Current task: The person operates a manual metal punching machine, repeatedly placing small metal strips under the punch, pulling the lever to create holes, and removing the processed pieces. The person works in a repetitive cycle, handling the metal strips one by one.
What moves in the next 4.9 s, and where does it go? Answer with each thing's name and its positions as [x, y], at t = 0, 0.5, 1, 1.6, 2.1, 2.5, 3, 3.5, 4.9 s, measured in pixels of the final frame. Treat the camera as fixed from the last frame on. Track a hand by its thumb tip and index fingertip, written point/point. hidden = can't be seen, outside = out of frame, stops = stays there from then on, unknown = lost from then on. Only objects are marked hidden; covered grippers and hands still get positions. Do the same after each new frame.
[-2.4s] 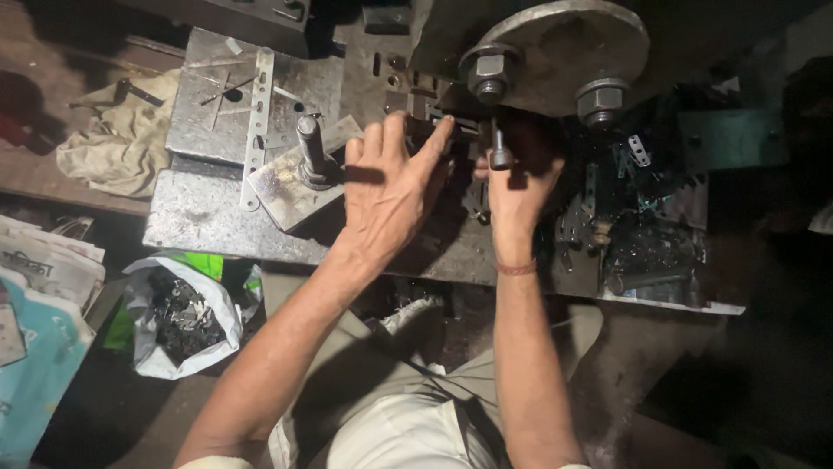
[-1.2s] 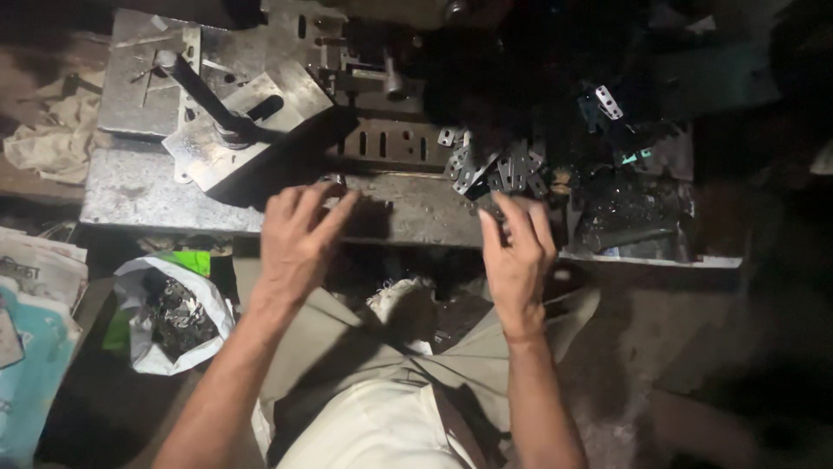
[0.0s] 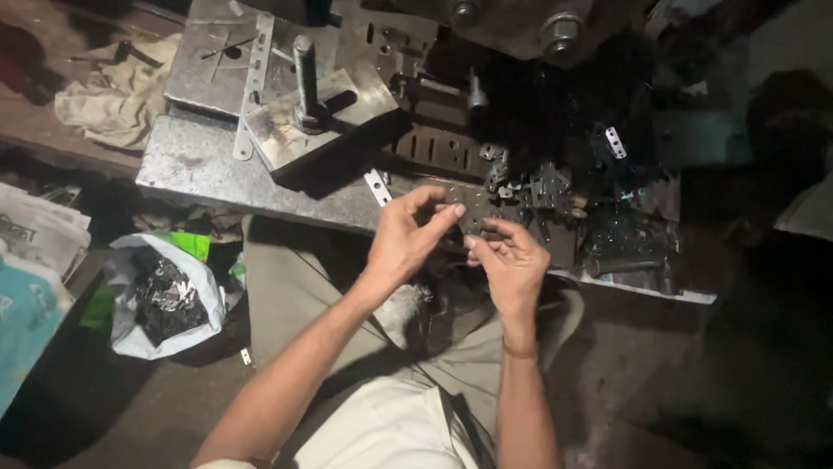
gray perforated metal strip: [470, 215] [489, 231] [530, 234] [475, 221] [484, 138] [494, 127] [469, 157] [446, 186] [446, 93]
left hand: [458, 210]/[457, 201] [480, 230]/[472, 200] [449, 215]/[464, 168] [462, 211]/[467, 200] [391, 127]/[399, 76] [391, 99]/[402, 47] [383, 122]/[386, 80] [418, 166]/[419, 149] [403, 114]/[409, 61]
right hand: [474, 239]/[484, 220] [501, 254]/[500, 240] [524, 258]/[532, 245] [482, 246]/[482, 233] [489, 155]/[494, 147] [496, 135]/[497, 130] [471, 117]/[481, 129] [470, 187]/[480, 165] [497, 107]/[503, 94]

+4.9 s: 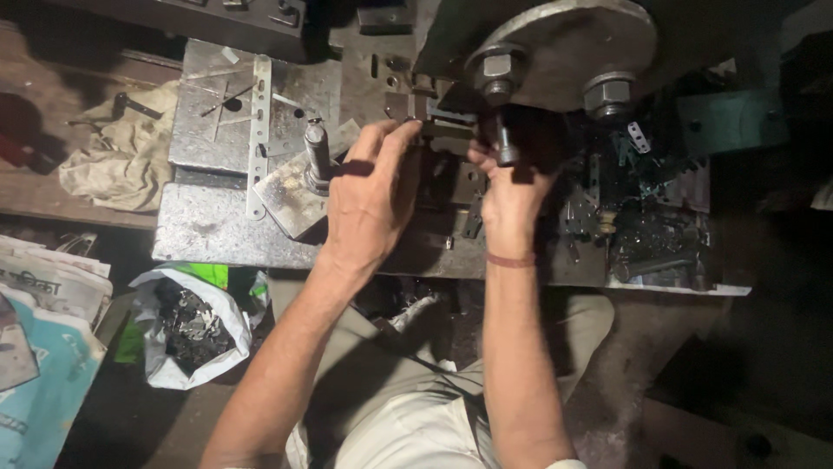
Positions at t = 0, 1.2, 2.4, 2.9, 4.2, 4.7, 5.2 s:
gray perforated metal strip: hidden hidden [493, 245] [494, 260] [476, 157] [488, 201] [479, 173]
left hand: [410, 167]/[414, 119] [389, 151]/[401, 97] [445, 244]/[450, 206] [385, 253]/[389, 226] [389, 156]/[417, 99] [412, 202]/[434, 160] [433, 190]/[427, 136]
right hand: [506, 135]/[513, 121] [490, 155]/[500, 147] [498, 263]/[504, 265] [506, 262]/[510, 266] [505, 169]/[503, 166] [513, 223]/[511, 207] [494, 181]/[498, 177]

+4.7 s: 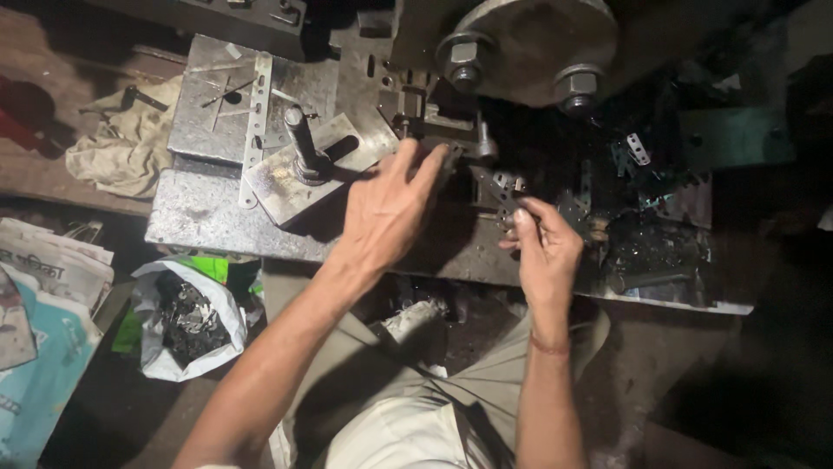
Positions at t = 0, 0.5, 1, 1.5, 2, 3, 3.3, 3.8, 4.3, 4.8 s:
gray perforated metal strip: [495, 190] [487, 161] [458, 108] [465, 114] [457, 111] hidden hidden hidden hidden hidden
short dark perforated metal piece: [452, 156] [466, 158] [466, 158] [466, 158] [466, 158] [466, 158] [466, 158] [376, 213] hidden hidden
gray perforated metal strip: hidden hidden hidden hidden hidden hidden hidden [569, 202] [614, 210] [446, 239]
left hand: [420, 186]/[442, 144] [440, 170]/[435, 116] [399, 139]/[423, 85] [406, 136]/[430, 87] [390, 142]/[423, 84] [407, 208]/[423, 177] [457, 190]/[446, 170] [359, 229]/[363, 199] [403, 243]/[392, 209] [413, 260]/[404, 220]
right hand: [519, 212]/[517, 196] [501, 169]/[505, 167] [508, 135]/[540, 124] [501, 130]/[505, 121] [511, 140]/[503, 119] [509, 243]/[512, 224] [507, 278]/[511, 266] [564, 220]/[585, 204] [597, 233]/[609, 230] [452, 256]/[458, 253]

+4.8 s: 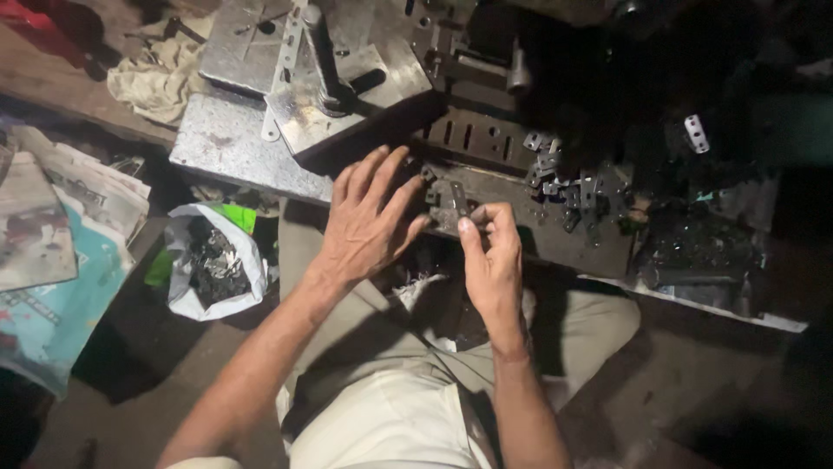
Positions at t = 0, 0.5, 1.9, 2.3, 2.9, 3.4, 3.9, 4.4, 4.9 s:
gray perforated metal strip: [459, 203] [489, 204] [474, 241] [492, 195] [521, 124] [530, 163] [501, 181] [501, 99] [503, 65]
left hand: [422, 220]/[415, 176] [403, 232]/[434, 211] [457, 233]/[459, 211] [430, 67]/[458, 1] [444, 100]/[461, 53] [446, 85]/[465, 53] [454, 178]/[450, 136] [454, 113]/[444, 64] [435, 85]/[460, 18]
right hand: [463, 221]/[471, 219] [488, 221]/[495, 216] [478, 263]/[484, 249] [532, 91]/[542, 96] [548, 148]/[550, 137] [553, 184]/[551, 169] [522, 203]/[524, 182] [543, 125]/[558, 118] [546, 74]/[548, 72]

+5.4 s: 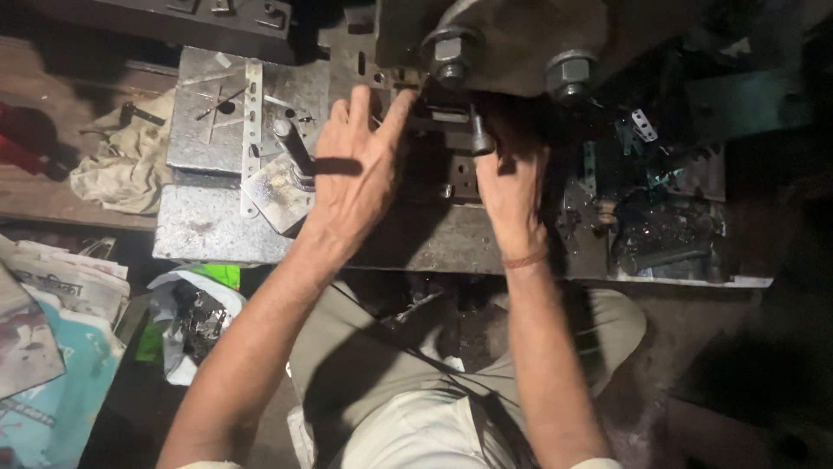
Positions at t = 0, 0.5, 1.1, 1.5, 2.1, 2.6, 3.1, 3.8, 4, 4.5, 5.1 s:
gray perforated metal strip: hidden hidden hidden hidden [492, 257] [439, 291] [491, 171] [496, 143] [498, 135] [438, 128] [437, 123]
left hand: [387, 139]/[403, 88] [402, 134]/[405, 84] [377, 285]/[377, 256] [382, 291]/[385, 273] [457, 269]/[458, 251] [416, 287]/[412, 275] [342, 186]/[354, 113] [374, 138]/[376, 88] [370, 128]/[371, 83] [377, 139]/[383, 99] [377, 150]/[372, 111]
right hand: [482, 134]/[483, 120] [489, 140]/[486, 128] [521, 251]/[533, 234] [505, 214]/[490, 195] [521, 262]/[531, 251] [457, 307]/[459, 286] [500, 190]/[508, 169] [501, 151]/[500, 152] [524, 160]/[525, 169] [506, 167]/[509, 158] [522, 161]/[524, 163]

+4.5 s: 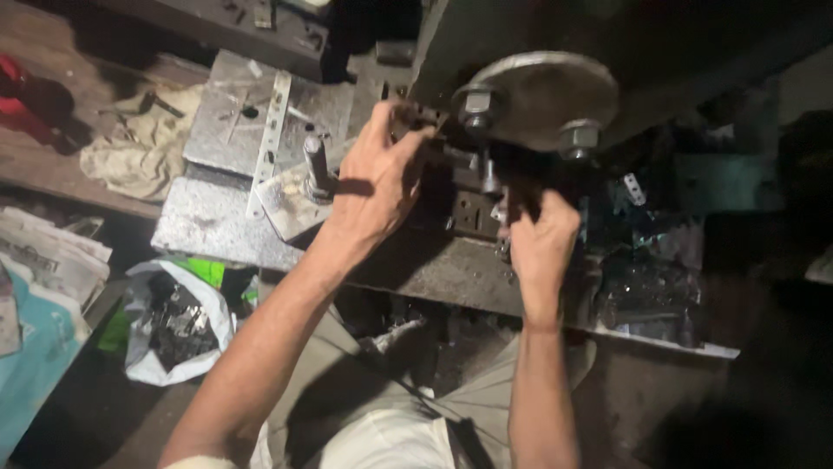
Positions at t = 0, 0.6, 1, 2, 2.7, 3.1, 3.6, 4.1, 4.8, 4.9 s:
left hand: [414, 160]/[430, 126] [416, 171]/[423, 136] [419, 161]/[423, 114] [414, 175]/[430, 128] [415, 166]/[419, 128] [411, 153]/[408, 115] [367, 282]/[372, 256] [358, 347]/[362, 319] [455, 321]/[456, 291] [467, 305]/[465, 270]
right hand: [519, 204]/[524, 196] [533, 200]/[535, 203] [501, 180]/[505, 170] [497, 184]/[495, 168] [499, 183]/[506, 166] [531, 283]/[544, 260] [508, 278]/[517, 258] [487, 257]/[495, 244] [556, 268]/[556, 274] [549, 281]/[552, 287]

